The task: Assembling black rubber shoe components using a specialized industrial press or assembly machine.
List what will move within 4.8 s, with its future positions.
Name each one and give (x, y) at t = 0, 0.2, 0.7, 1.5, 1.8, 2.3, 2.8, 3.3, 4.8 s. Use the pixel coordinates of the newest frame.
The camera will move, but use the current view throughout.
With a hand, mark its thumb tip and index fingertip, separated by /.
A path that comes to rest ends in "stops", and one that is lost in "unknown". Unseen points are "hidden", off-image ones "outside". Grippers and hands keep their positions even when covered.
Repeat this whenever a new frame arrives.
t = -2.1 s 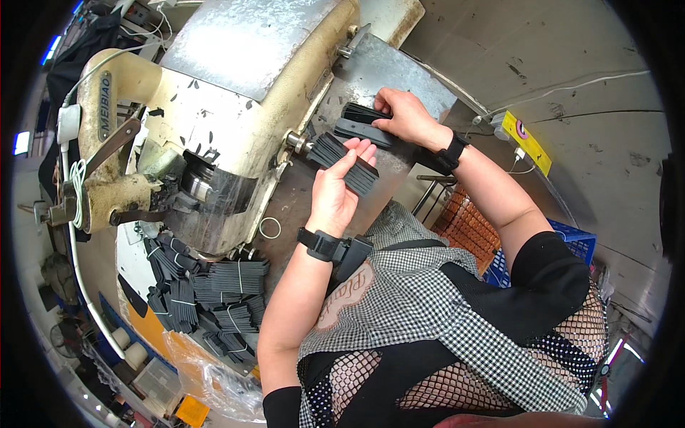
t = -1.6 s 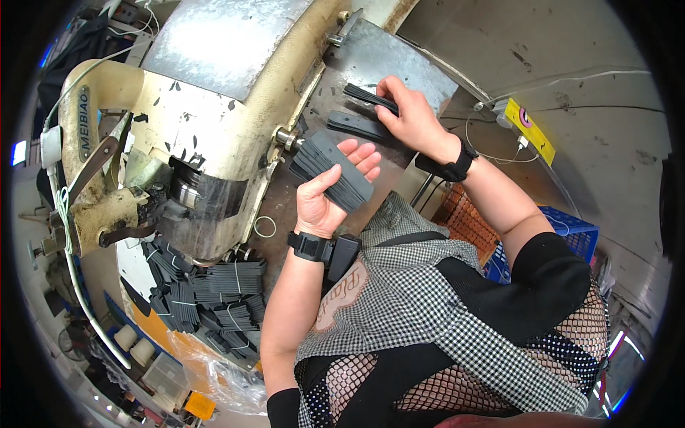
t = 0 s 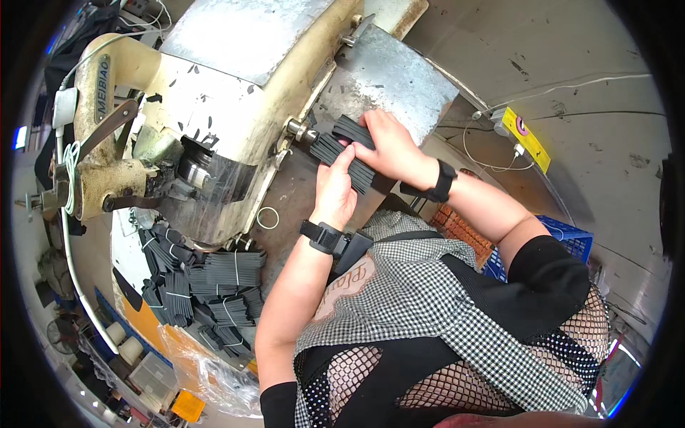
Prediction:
stack of black rubber strips: (340, 160) (342, 155) (282, 208) (239, 339) (248, 345) (245, 355) (226, 322) (206, 344) (201, 374)
white rubber band: (268, 217) (268, 217) (268, 217) (275, 227) (241, 323) (238, 347) (235, 369) (215, 343) (195, 372)
left hand: (347, 145)/(351, 139) (346, 147)/(351, 138) (295, 205)/(295, 185) (259, 345)/(241, 325) (265, 352)/(247, 335) (266, 355)/(247, 335) (248, 330)/(204, 312) (219, 340)/(209, 333) (230, 378)/(218, 368)
right hand: (357, 146)/(365, 125) (354, 150)/(364, 126) (313, 230)/(300, 186) (286, 227)/(280, 224) (245, 325)/(240, 322) (251, 368)/(222, 343) (289, 374)/(253, 383) (258, 377)/(198, 318) (206, 384)/(203, 367)

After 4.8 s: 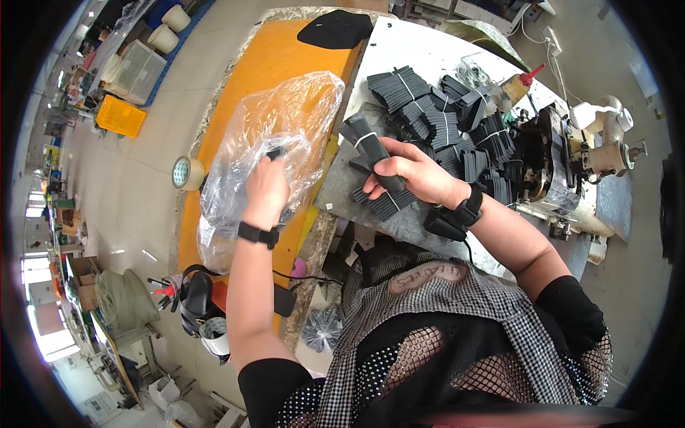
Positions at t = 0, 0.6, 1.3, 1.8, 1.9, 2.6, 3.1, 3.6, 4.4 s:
stack of black rubber strips: (371, 152) (314, 137) (271, 172) hidden hidden hidden hidden hidden hidden
white rubber band: (364, 138) (305, 118) (269, 171) hidden hidden hidden hidden hidden hidden
left hand: (274, 182)/(282, 161) (295, 176)/(293, 168) (246, 236)/(235, 226) (519, 198)/(528, 189) (548, 199)/(555, 193) (552, 176)/(556, 174) (553, 179)/(558, 176) stops
right hand: (378, 164)/(360, 151) (314, 130)/(310, 145) (266, 218)/(268, 196) (531, 221)/(529, 207) (561, 214)/(562, 202) (558, 125)/(558, 111) (541, 119)/(538, 105) (538, 125)/(534, 112) (565, 144)/(565, 133)

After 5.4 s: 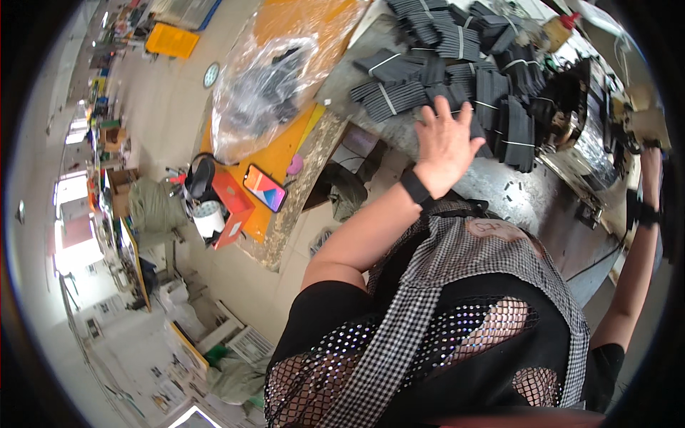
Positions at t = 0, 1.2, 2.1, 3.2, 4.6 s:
bundle of black rubber strips: hidden (541, 191) (555, 223) (545, 224) (548, 233)
white rubber band: hidden (534, 191) (595, 264) stops
left hand: (497, 147)/(490, 109) (538, 203)/(546, 191) (535, 232)/(559, 197) (544, 220)/(550, 198) (544, 223)/(553, 207)
right hand: (648, 148)/(648, 140) (544, 206)/(552, 206) (547, 242)/(552, 239) (539, 236)/(552, 240) (544, 247)/(557, 246)

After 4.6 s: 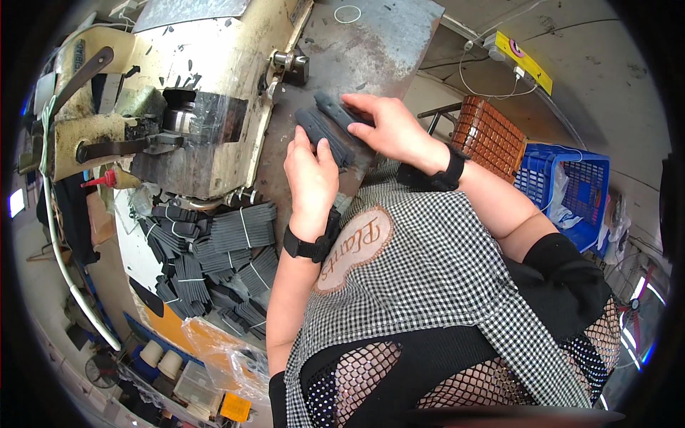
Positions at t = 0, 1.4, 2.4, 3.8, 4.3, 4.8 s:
bundle of black rubber strips: (331, 126) (331, 127) (356, 90) (288, 133) (272, 156) (295, 141)
left hand: (319, 142)/(299, 128) (329, 142)/(319, 126) (326, 141)/(312, 132) (285, 115)/(230, 94) (233, 138)/(213, 106) (284, 146)/(239, 108)
right hand: (349, 128)/(344, 99) (348, 137)/(358, 123) (369, 108)/(370, 94) (305, 161)/(314, 92) (294, 177)/(302, 120) (297, 154)/(326, 117)

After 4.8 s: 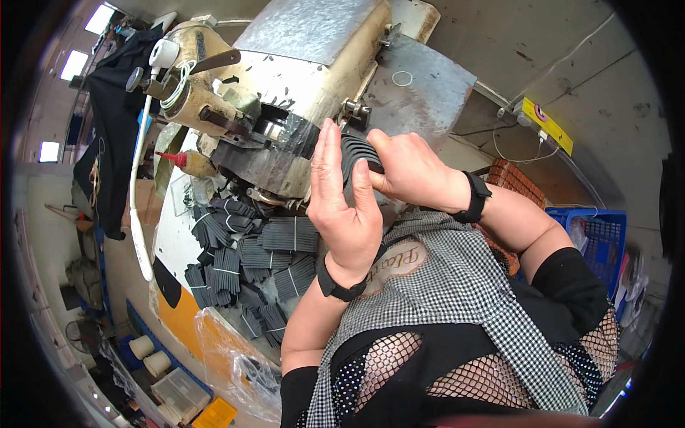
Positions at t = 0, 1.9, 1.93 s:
bundle of black rubber strips: (360, 160) (339, 178) (340, 179)
left hand: (357, 157)/(333, 126) (334, 186)/(334, 155) (338, 187)/(337, 156)
right hand: (356, 174)/(381, 152) (349, 218)/(377, 232) (350, 219)/(375, 231)

